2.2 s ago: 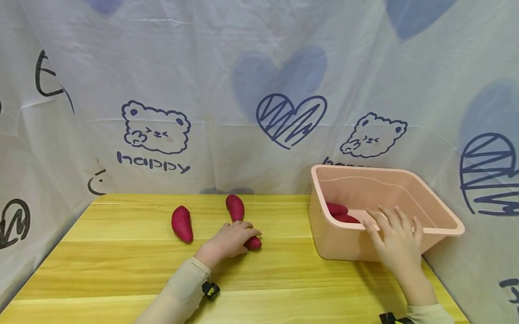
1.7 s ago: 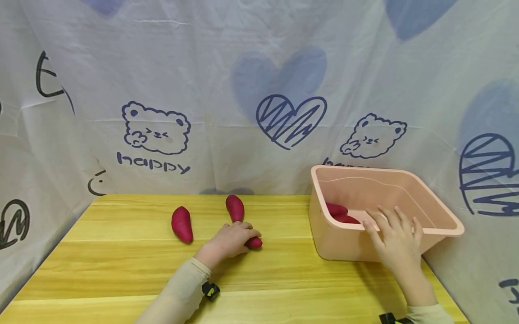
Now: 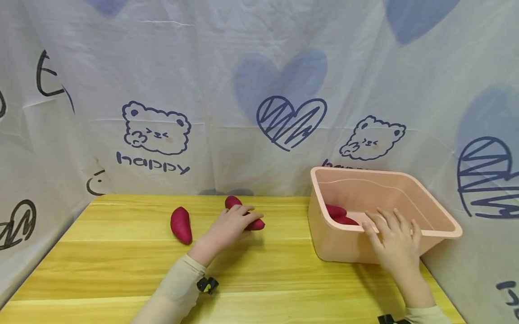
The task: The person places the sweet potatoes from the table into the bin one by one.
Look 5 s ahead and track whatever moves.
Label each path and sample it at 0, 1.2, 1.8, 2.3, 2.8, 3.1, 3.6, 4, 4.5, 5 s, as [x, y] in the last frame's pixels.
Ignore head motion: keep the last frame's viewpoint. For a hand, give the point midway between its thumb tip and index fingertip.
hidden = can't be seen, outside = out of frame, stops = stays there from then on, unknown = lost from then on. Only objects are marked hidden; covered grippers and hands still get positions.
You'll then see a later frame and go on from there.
purple-red sweet potato: [245, 222] [257, 207] [277, 195] [297, 188] [319, 185] [330, 184] [344, 183] [351, 184] [352, 190] [352, 192]
left hand: [257, 221] [268, 205] [286, 194] [304, 188] [324, 184] [334, 182] [348, 182] [354, 182] [353, 188] [354, 189]

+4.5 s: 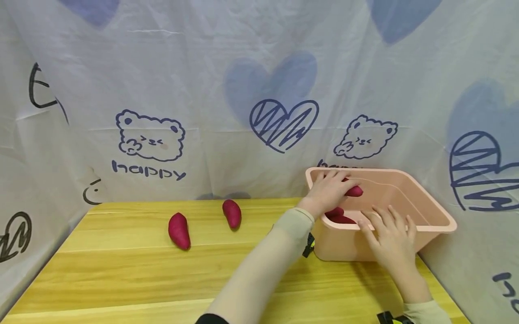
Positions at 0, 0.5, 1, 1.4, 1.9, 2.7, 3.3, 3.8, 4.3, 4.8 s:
purple-red sweet potato: [346, 189] [346, 191] [333, 211] stops
left hand: [348, 187] [349, 188] [347, 188] [345, 186] [338, 183] [311, 189] [271, 191] [253, 195] [245, 201] [243, 206]

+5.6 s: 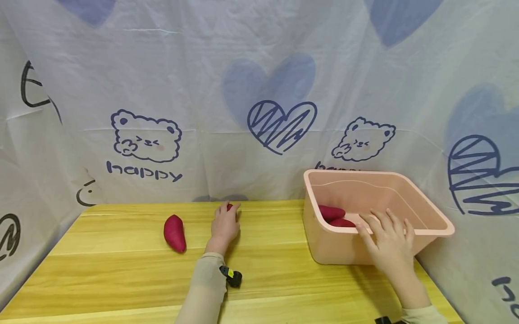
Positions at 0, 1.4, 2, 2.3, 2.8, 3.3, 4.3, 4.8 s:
purple-red sweet potato: [229, 215] [235, 199] [244, 192] [249, 189] [259, 187] [271, 182] [300, 170] [318, 168]
left hand: [238, 210] [243, 197] [251, 191] [256, 190] [265, 189] [276, 185] [305, 174] [321, 174]

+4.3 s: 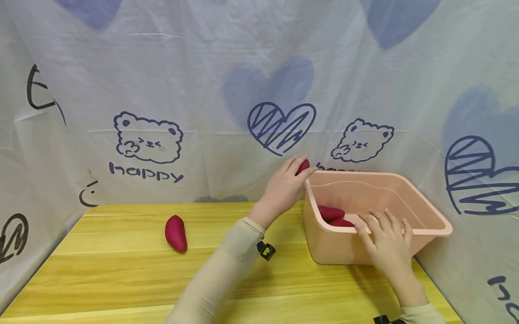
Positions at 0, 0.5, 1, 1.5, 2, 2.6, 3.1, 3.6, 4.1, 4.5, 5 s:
purple-red sweet potato: [299, 170] [317, 169] [338, 177] [344, 184] [342, 186] [343, 187] [337, 220] hidden hidden hidden hidden
left hand: [305, 174] [320, 175] [339, 181] [344, 188] [344, 191] [344, 191] [344, 193] [343, 194] [342, 192] [338, 191] [328, 194]

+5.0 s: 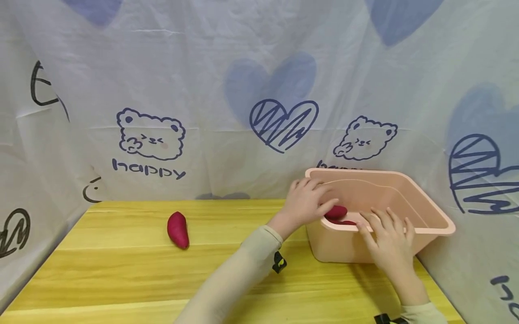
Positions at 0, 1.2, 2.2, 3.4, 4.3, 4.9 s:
left hand: [329, 193] [277, 210] [239, 218] [199, 212] [189, 216] [188, 216]

